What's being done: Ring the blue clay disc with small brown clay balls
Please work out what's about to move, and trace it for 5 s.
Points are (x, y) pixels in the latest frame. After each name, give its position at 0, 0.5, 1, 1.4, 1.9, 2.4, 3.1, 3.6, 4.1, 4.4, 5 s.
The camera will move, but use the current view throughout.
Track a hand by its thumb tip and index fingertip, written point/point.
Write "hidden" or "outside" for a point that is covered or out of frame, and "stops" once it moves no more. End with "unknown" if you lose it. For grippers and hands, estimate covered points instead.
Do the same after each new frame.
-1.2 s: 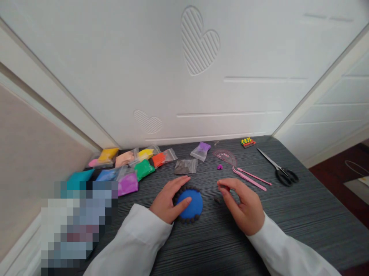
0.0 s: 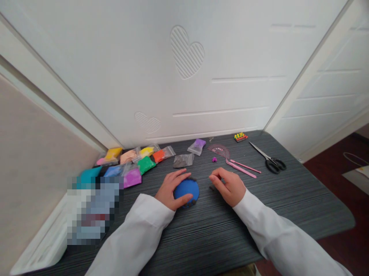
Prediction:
small brown clay ball: hidden hidden (213, 171) (216, 170) (216, 173) hidden hidden hidden hidden hidden (194, 179)
left hand: (191, 196)/(190, 175) (189, 190)/(190, 176) (188, 190)/(190, 176) (189, 190)/(190, 176) (194, 211)/(193, 192) (194, 210)/(193, 199) (194, 206)/(195, 200) (195, 208)/(196, 200) (184, 191)/(185, 183) (176, 173)/(178, 172) (182, 177)/(185, 174)
right hand: (211, 179)/(211, 180) (215, 176)/(207, 168) (214, 176)/(210, 171) (215, 175)/(213, 170) (215, 177)/(213, 174) (214, 178)/(212, 177) (209, 182)/(211, 179) (212, 180)/(210, 176) (210, 181)/(205, 177) (200, 172)/(199, 171) (197, 178)/(197, 175)

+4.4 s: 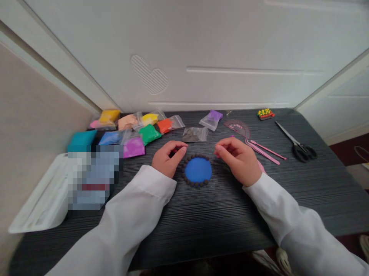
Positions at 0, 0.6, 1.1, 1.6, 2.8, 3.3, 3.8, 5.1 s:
left hand: (186, 148)/(187, 147) (194, 154)/(196, 150) (198, 162)/(203, 150) (199, 163)/(203, 152) (199, 163)/(204, 153) (200, 164)/(205, 154) (201, 165)/(205, 155) (196, 159)/(202, 153)
right hand: (218, 150)/(216, 149) (212, 157)/(211, 152) (209, 162)/(208, 157) (210, 159)/(210, 156) (209, 161)/(209, 158) (208, 161)/(209, 159) (208, 161)/(209, 158) (208, 160)/(204, 153)

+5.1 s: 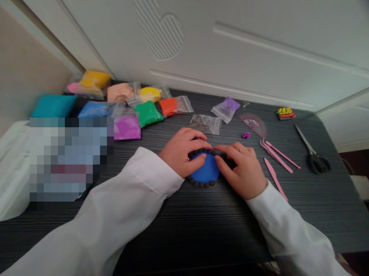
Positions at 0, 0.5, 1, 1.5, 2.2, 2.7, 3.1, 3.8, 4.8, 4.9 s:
small brown clay ball: (214, 152) (214, 153) (214, 153) hidden hidden hidden (272, 151) (270, 147) (266, 146) (265, 146)
left hand: (205, 155)/(212, 149) (206, 156)/(212, 150) (205, 156)/(211, 149) (202, 153)/(208, 148) (202, 151)/(208, 148) (188, 131)/(192, 127) stops
right hand: (219, 159)/(214, 149) (218, 159)/(213, 151) (218, 160)/(213, 151) (216, 162)/(210, 149) (217, 162)/(210, 149) (253, 140)/(240, 138) (288, 133)/(266, 159) (277, 137)/(261, 147) (263, 152)/(270, 142) (272, 145)/(268, 143)

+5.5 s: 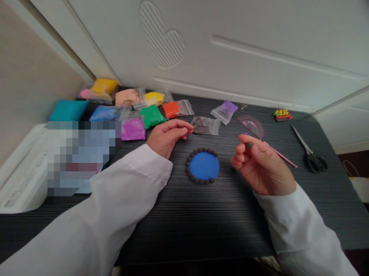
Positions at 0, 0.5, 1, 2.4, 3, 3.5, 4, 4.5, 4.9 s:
small brown clay ball: (249, 146) (247, 160) (247, 155) (223, 176) (218, 177) (216, 179) stops
right hand: (251, 149)/(246, 138) (245, 166)/(249, 158) (251, 156)/(246, 151) (228, 185)/(224, 176) (225, 183)/(219, 175) (223, 183)/(217, 177) stops

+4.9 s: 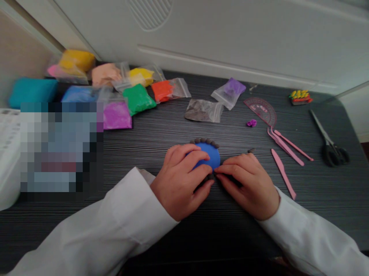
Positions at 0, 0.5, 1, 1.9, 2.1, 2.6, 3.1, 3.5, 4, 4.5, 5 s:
small brown clay ball: (251, 151) (251, 151) (251, 151) hidden hidden (240, 161) hidden hidden hidden hidden (235, 130)
left hand: (209, 181)/(211, 175) (208, 181)/(212, 174) (208, 182)/(212, 176) (207, 178)/(209, 168) (185, 147)/(187, 140) (163, 116)/(165, 116) (166, 104)/(169, 108) (190, 120)/(190, 120) (202, 152)/(211, 136) (204, 152)/(217, 129) (208, 149)/(221, 128)
right hand: (223, 178)/(215, 172) (222, 179)/(214, 172) (224, 179)/(217, 173) (233, 172)/(226, 164) (252, 158)/(247, 149) (245, 165)/(241, 161) (336, 110)/(297, 126) (279, 109)/(269, 107) (257, 124)/(254, 118) (246, 126)/(241, 124) (239, 133)/(232, 131)

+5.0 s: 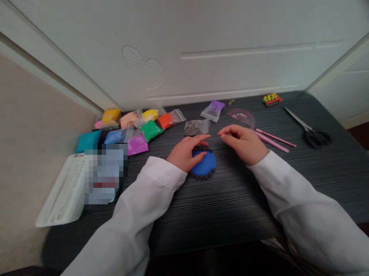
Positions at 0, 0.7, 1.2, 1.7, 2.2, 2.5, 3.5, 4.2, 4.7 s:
small brown clay ball: (220, 136) (210, 150) (210, 150) (210, 150) (207, 148) (208, 148) (212, 151) stops
left hand: (204, 154)/(210, 137) (204, 153)/(212, 136) (204, 152)/(212, 137) (204, 152)/(212, 138) (203, 152)/(209, 138) (203, 151)/(210, 139) (206, 151)/(210, 148) stops
right hand: (222, 137)/(218, 137) (213, 153)/(212, 150) (214, 152)/(212, 150) (214, 153)/(212, 150) (210, 151)/(209, 147) (211, 151)/(209, 149) (215, 151)/(215, 151) stops

